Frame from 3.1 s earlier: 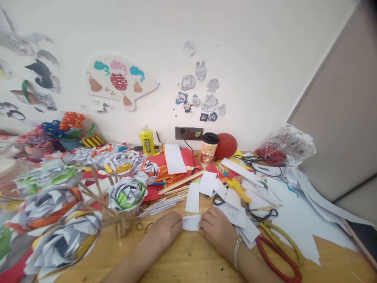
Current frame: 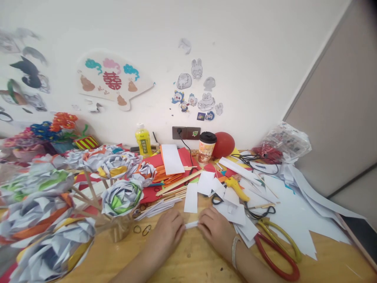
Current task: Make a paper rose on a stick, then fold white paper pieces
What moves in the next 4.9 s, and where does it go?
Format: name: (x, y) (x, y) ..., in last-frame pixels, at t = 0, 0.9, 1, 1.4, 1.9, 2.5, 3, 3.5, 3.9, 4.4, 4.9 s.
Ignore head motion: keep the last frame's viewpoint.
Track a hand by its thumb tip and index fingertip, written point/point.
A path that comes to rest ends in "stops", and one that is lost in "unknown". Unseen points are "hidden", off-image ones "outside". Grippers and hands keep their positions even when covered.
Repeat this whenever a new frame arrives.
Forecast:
narrow folded white paper strip: (191, 225) (187, 225) (187, 224) (192, 223) (186, 217) (187, 222) (181, 208) (167, 203) stops
white paper rectangle: (191, 198) (191, 198) (191, 198) (191, 198) (191, 198) (191, 198) (191, 198) (192, 202) (188, 227) (197, 236) (220, 189)
white paper rectangle: (206, 183) (206, 183) (206, 183) (206, 183) (206, 183) (206, 183) (206, 183) (206, 183) (193, 202) (195, 205) (195, 205)
left hand: (183, 224)/(182, 231) (164, 239)/(180, 226) (164, 240)/(178, 226) (172, 243)/(180, 223) (172, 249)/(179, 217) (172, 222)/(176, 223) (167, 216)/(170, 219) (168, 223)/(176, 217) (177, 230)/(187, 218) (185, 237)/(192, 237) (183, 232)/(187, 218)
right hand: (199, 222)/(199, 228) (206, 231)/(194, 222) (204, 231)/(194, 223) (206, 227)/(198, 223) (200, 230)/(193, 220) (197, 238)/(189, 226) (213, 213)/(203, 207) (204, 229)/(194, 223) (199, 240)/(188, 237) (199, 235)/(195, 218) (220, 189)/(213, 184)

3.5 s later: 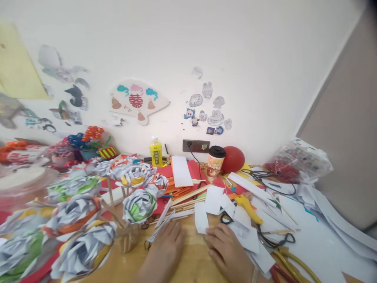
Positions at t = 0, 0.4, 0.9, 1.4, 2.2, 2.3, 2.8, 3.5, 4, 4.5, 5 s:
white paper rectangle: (201, 218) (196, 245) (205, 257) (230, 206) (222, 186) (220, 174) (220, 200) hidden hidden hidden hidden
white paper rectangle: (214, 200) (203, 217) (205, 221) (205, 221) (214, 192) (214, 194) (214, 194) hidden hidden hidden hidden
white paper piece with folds: hidden hidden hidden hidden hidden hidden (229, 228) (196, 230) (198, 220) (193, 251) (194, 250)
white paper rectangle: hidden hidden hidden hidden hidden hidden hidden (197, 230) (199, 221) (204, 221) (204, 221)
left hand: (176, 238)/(184, 233) (185, 248)/(195, 235) (194, 256)/(200, 257) (191, 249)/(195, 234) (192, 253)/(197, 247) (192, 253)/(197, 248) (191, 253)/(196, 254) (183, 241)/(183, 220) (189, 254)/(195, 238) unknown
right hand: (212, 250)/(202, 241) (207, 262)/(196, 256) (208, 256)/(204, 236) (230, 206)/(223, 200) (231, 202)/(222, 194) (230, 194)/(223, 188) (239, 233)/(238, 236) (202, 237)/(198, 239) (206, 225)/(206, 233) (201, 259)/(200, 265) (202, 247)/(200, 252)

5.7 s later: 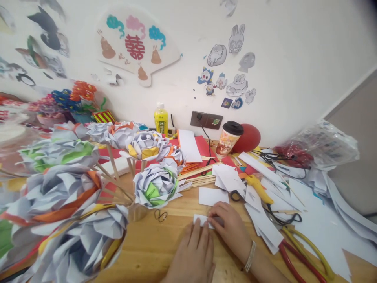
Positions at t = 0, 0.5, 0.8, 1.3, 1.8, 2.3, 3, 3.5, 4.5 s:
white paper piece with folds: (203, 222) (203, 222) (202, 221) (202, 221) (210, 221) (202, 215) (210, 225) (204, 220) (202, 219)
white paper rectangle: (213, 197) (213, 197) (213, 197) (213, 197) (219, 200) (225, 201) stops
left hand: (215, 261)/(213, 234) (216, 262)/(212, 235) (214, 261)/(212, 234) (216, 262)/(212, 234) (211, 262)/(211, 233) (198, 225)/(193, 210) (200, 228)/(209, 216) (204, 223)/(202, 225) (203, 237)/(202, 240)
right hand: (210, 217)/(209, 221) (210, 215)/(210, 222) (209, 215)/(210, 221) (209, 216)/(209, 218) (230, 226)/(222, 219) (218, 236)/(210, 231) (218, 213)/(212, 215) (215, 229)/(207, 234) (209, 228)/(210, 231)

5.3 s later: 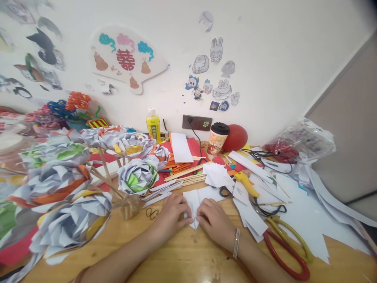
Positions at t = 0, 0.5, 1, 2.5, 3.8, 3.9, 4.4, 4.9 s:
right hand: (198, 217)/(199, 220) (198, 216)/(199, 220) (198, 215)/(198, 219) (198, 218)/(198, 219) (201, 214)/(201, 212) (202, 213)/(201, 213) (199, 216)/(196, 217) (199, 216)/(197, 217)

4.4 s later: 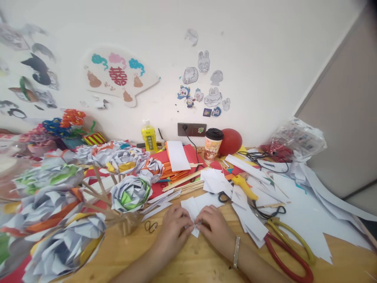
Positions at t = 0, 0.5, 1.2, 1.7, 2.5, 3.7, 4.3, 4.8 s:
white paper piece with folds: (192, 215) (192, 216) (191, 213) (192, 214) (192, 214) (192, 213) (192, 227) (184, 217)
left hand: (192, 227)/(193, 232) (193, 229)/(192, 231) (191, 227)/(191, 230) (191, 227)/(190, 228) (195, 235)/(197, 238) (197, 241)/(203, 242) (178, 222)/(193, 209) (177, 215)/(178, 197)
right hand: (199, 225)/(196, 226) (199, 225)/(197, 227) (197, 232)/(197, 225) (199, 233)/(196, 225) (201, 226)/(199, 227) (205, 219)/(202, 212) (203, 220)/(196, 216) (195, 235)/(189, 229)

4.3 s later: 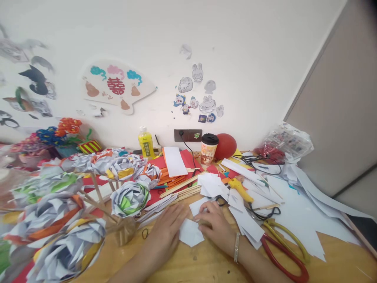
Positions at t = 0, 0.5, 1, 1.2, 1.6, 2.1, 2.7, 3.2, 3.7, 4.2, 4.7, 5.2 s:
white paper piece with folds: (191, 233) (183, 223) (188, 230) (188, 232) (188, 234) (189, 231) (188, 229) (189, 228) (188, 229) (190, 232) (189, 229) (190, 224)
left hand: (177, 229)/(191, 214) (175, 221)/(176, 203) (183, 241)/(189, 244) (185, 247)/(188, 248) (186, 254)/(187, 255) (187, 243)/(185, 243) (186, 239)/(183, 241) (185, 240)/(182, 241) (183, 239)/(179, 237) (179, 231)/(187, 223) (183, 237)/(179, 235) (181, 230)/(180, 238)
right hand: (201, 225)/(194, 222) (193, 240)/(187, 235) (194, 237)/(192, 242) (194, 243)/(194, 248) (192, 244)/(194, 246) (193, 243)/(195, 242) (194, 240)/(195, 241) (192, 247)/(195, 237) (193, 245)/(194, 231) (200, 232)/(198, 229) (196, 236)/(197, 232) (199, 228)/(200, 231)

